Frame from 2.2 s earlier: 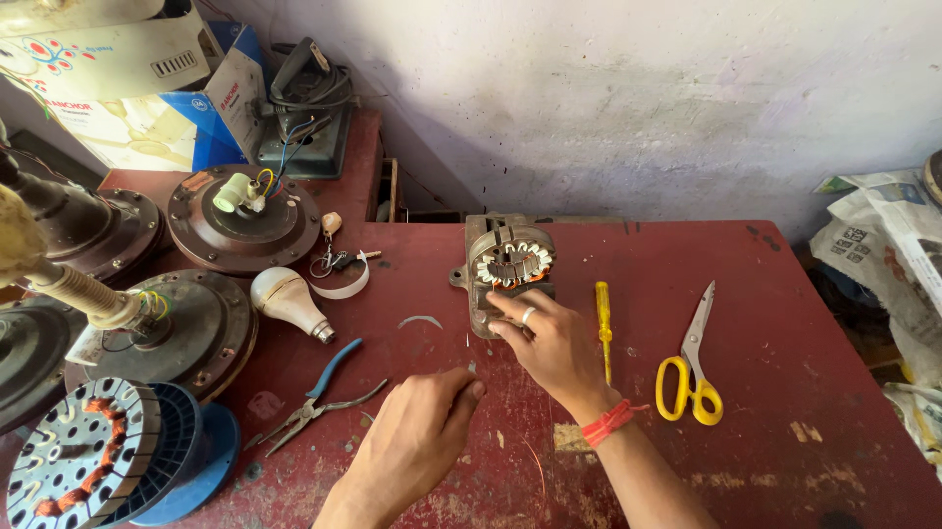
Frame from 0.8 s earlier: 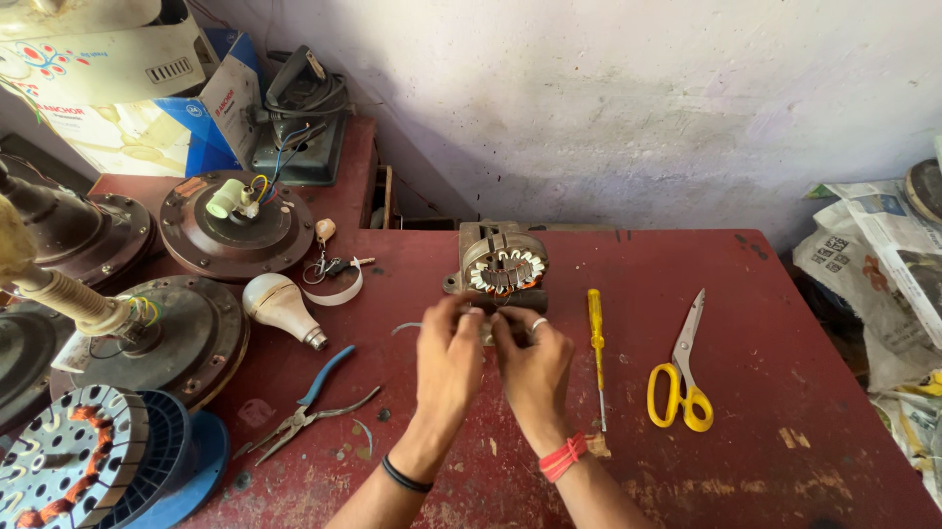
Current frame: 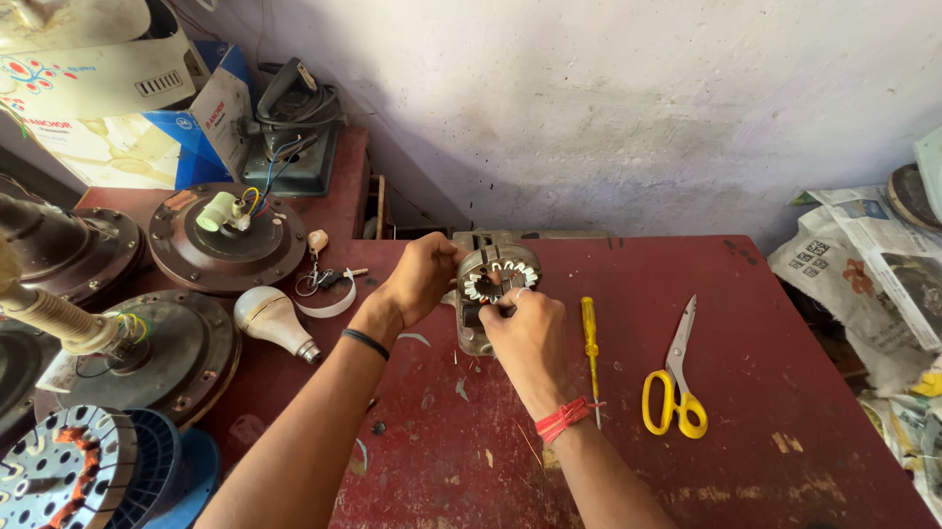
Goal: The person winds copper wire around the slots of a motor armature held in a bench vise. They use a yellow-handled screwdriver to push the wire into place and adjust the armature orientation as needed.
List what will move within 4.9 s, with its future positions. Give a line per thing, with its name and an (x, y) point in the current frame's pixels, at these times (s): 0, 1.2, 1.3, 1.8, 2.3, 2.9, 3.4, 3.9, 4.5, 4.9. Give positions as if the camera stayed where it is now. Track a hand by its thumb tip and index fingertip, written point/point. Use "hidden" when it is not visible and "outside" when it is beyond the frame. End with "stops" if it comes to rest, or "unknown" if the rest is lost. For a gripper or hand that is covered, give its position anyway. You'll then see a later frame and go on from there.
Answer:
thin copper wire: (492, 291) (485, 320) (483, 320) (480, 325) (484, 327) (486, 333) (495, 358) hidden hidden hidden
left hand: (451, 245)/(480, 266) (491, 303)/(480, 276) (497, 303)/(480, 273) (506, 305)/(487, 272) (504, 308)/(489, 271) (502, 305)/(490, 278) (500, 305)/(491, 280) (494, 303)/(492, 284) (492, 300)/(482, 265) (490, 304)/(483, 270)
right hand: (486, 304)/(494, 304) (485, 333)/(490, 324) (484, 332)/(489, 324) (483, 335)/(486, 328) (485, 341)/(488, 333) (489, 354)/(492, 347) (505, 390)/(506, 385) (524, 325)/(552, 282) (502, 303)/(501, 269) (502, 304)/(502, 268)

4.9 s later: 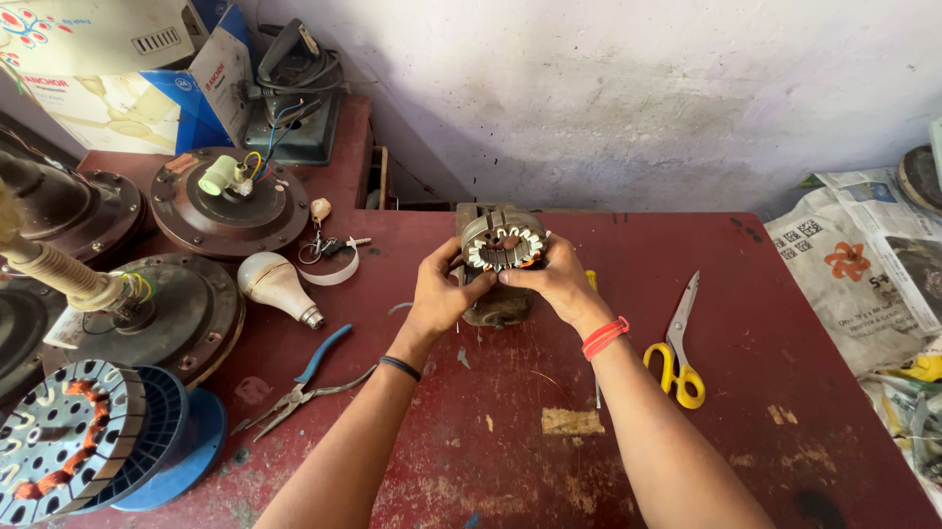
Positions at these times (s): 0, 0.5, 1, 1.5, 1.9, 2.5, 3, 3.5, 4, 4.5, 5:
left hand: (493, 277)/(486, 244) (490, 275)/(481, 230) (486, 271)/(486, 241) (494, 267)/(483, 239) (493, 268)/(480, 242) (489, 272)/(482, 242) (492, 272)/(482, 244) (494, 273)/(485, 245) (500, 279)/(463, 235) (677, 464)/(690, 439) (691, 483)/(709, 475)
right hand: (504, 277)/(505, 243) (506, 277)/(506, 248) (509, 271)/(510, 251) (510, 271)/(508, 247) (508, 272)/(510, 247) (508, 275)/(508, 247) (510, 275)/(508, 247) (508, 273)/(507, 242) (526, 269)/(514, 234) (552, 252)/(533, 234) (547, 254)/(530, 238)

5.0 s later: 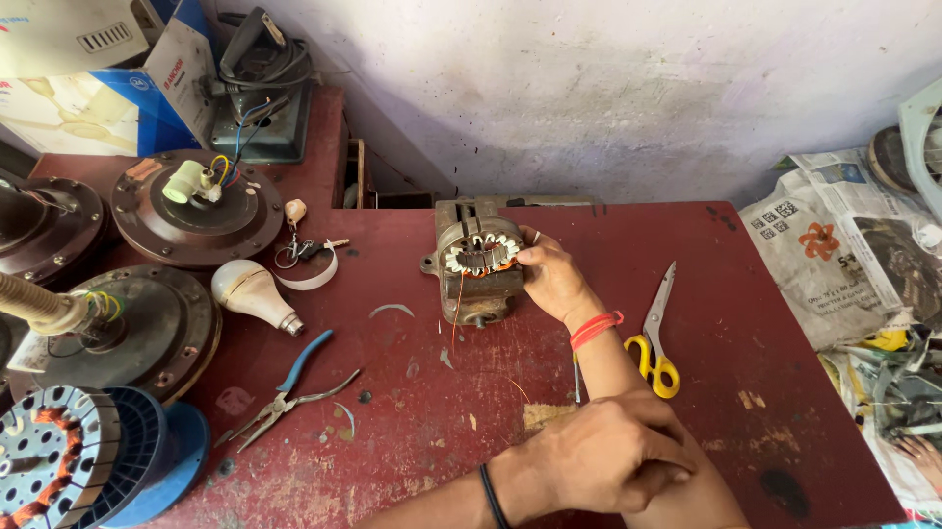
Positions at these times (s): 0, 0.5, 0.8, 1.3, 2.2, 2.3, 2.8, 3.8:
thin copper wire: (458, 307) (458, 307) (458, 307) (458, 307) (458, 307) (458, 307) (458, 307) (460, 347)
left hand: (667, 479)/(684, 469) (604, 446)/(625, 422) (521, 384)/(528, 368) (487, 414)/(488, 422) (632, 488)/(636, 438) (631, 489)/(634, 440) (496, 386)/(495, 377) (474, 430)/(487, 429)
right hand: (526, 254)/(510, 237) (524, 254)/(510, 236) (525, 254)/(512, 234) (557, 238)/(538, 234) (618, 134)/(597, 148) (622, 138)/(598, 152) (590, 173)/(571, 191) (473, 319)/(468, 291)

